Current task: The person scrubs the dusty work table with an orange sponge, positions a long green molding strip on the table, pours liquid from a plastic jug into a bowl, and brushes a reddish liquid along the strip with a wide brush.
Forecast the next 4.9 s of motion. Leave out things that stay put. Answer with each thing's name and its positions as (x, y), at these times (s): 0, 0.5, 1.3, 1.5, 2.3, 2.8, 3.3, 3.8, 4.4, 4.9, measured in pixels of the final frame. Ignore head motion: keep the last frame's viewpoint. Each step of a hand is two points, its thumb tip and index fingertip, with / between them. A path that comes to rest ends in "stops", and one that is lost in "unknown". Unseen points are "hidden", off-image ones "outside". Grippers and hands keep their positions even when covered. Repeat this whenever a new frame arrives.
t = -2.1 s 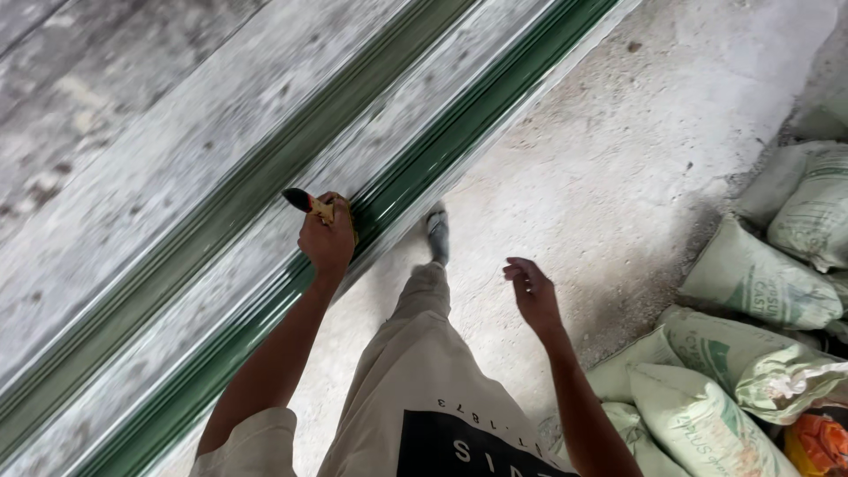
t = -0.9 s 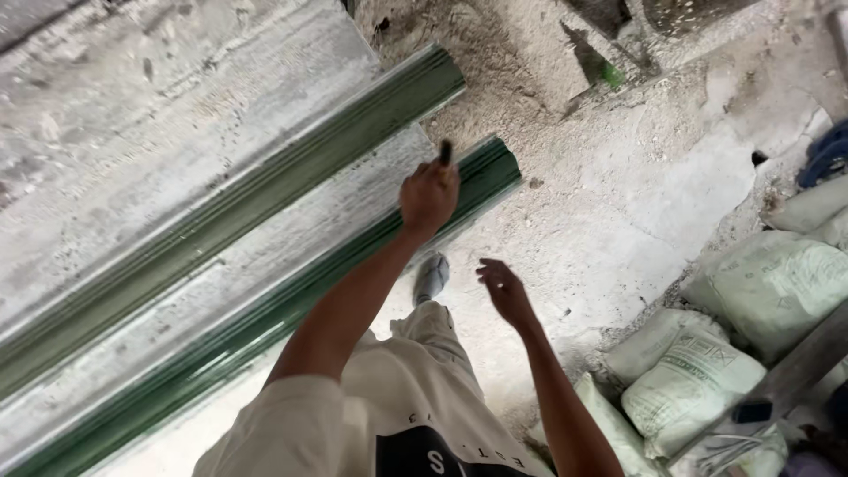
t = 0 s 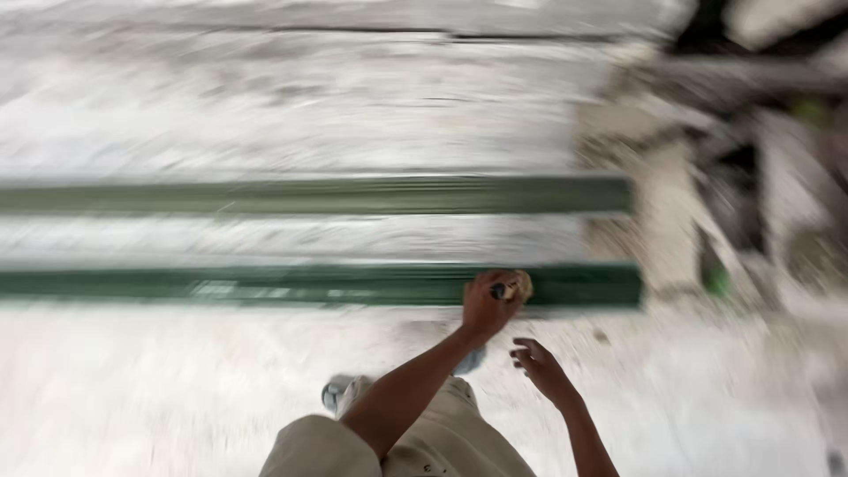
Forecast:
wide brush with black-tipped yellow handle: (510, 289) (210, 265) outside outside outside outside outside outside outside (47, 220)
left hand: (517, 295)/(514, 277) (221, 270)/(218, 263) outside outside outside outside outside outside outside (42, 230)/(65, 221)
right hand: (517, 350)/(512, 341) (267, 340)/(268, 332) (67, 310)/(67, 307) (22, 299)/(29, 297) outside outside outside outside outside (40, 347)/(49, 335)

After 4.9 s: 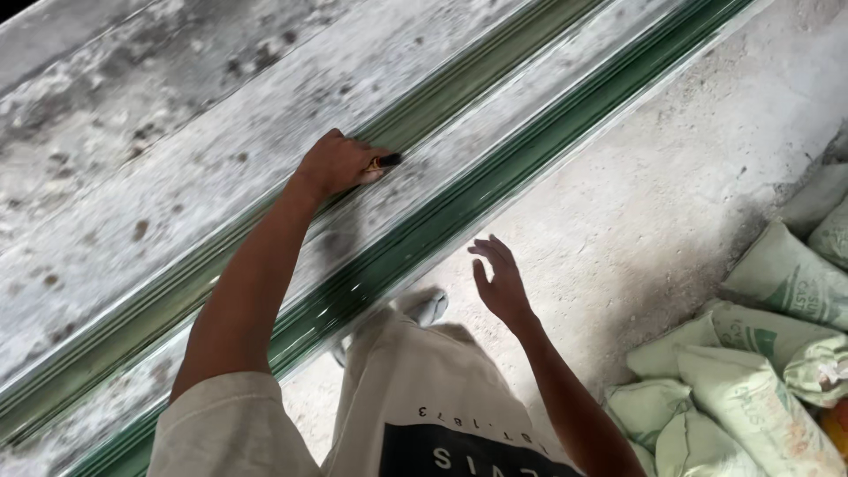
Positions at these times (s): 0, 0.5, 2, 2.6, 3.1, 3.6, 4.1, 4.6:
wide brush with black-tipped yellow handle: (374, 164) (515, 61) outside outside outside (478, 16) (345, 122) (194, 243)
left hand: (379, 175)/(388, 155) (520, 72)/(524, 49) outside outside outside (488, 11)/(470, 13) (350, 122)/(332, 115) (200, 242)/(183, 242)
right hand: (475, 262)/(470, 250) (576, 164)/(571, 152) outside outside outside (605, 29)/(595, 17) (478, 126)/(465, 114) (356, 235)/(340, 220)

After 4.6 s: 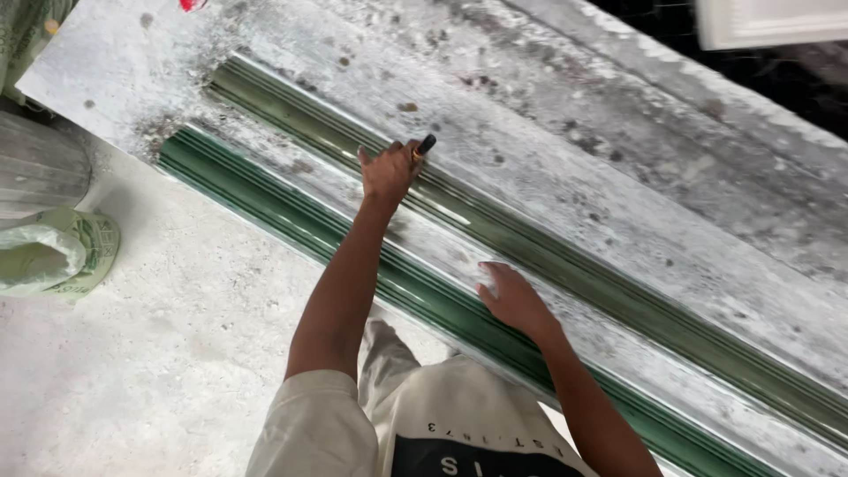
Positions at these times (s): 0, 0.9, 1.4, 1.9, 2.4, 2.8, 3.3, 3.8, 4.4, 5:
wide brush with black-tipped yellow handle: (417, 155) (239, 56) (375, 140) (573, 232) (736, 325) (838, 394) outside outside outside outside
left hand: (420, 159)/(415, 146) (255, 58)/(234, 64) (387, 144)/(376, 139) (593, 238)/(584, 224) (750, 337)/(746, 320) outside/(838, 393) outside outside outside outside
right hand: (477, 284)/(482, 263) (464, 263)/(493, 271) (479, 297)/(495, 290) (576, 455)/(587, 449) outside outside outside outside outside outside

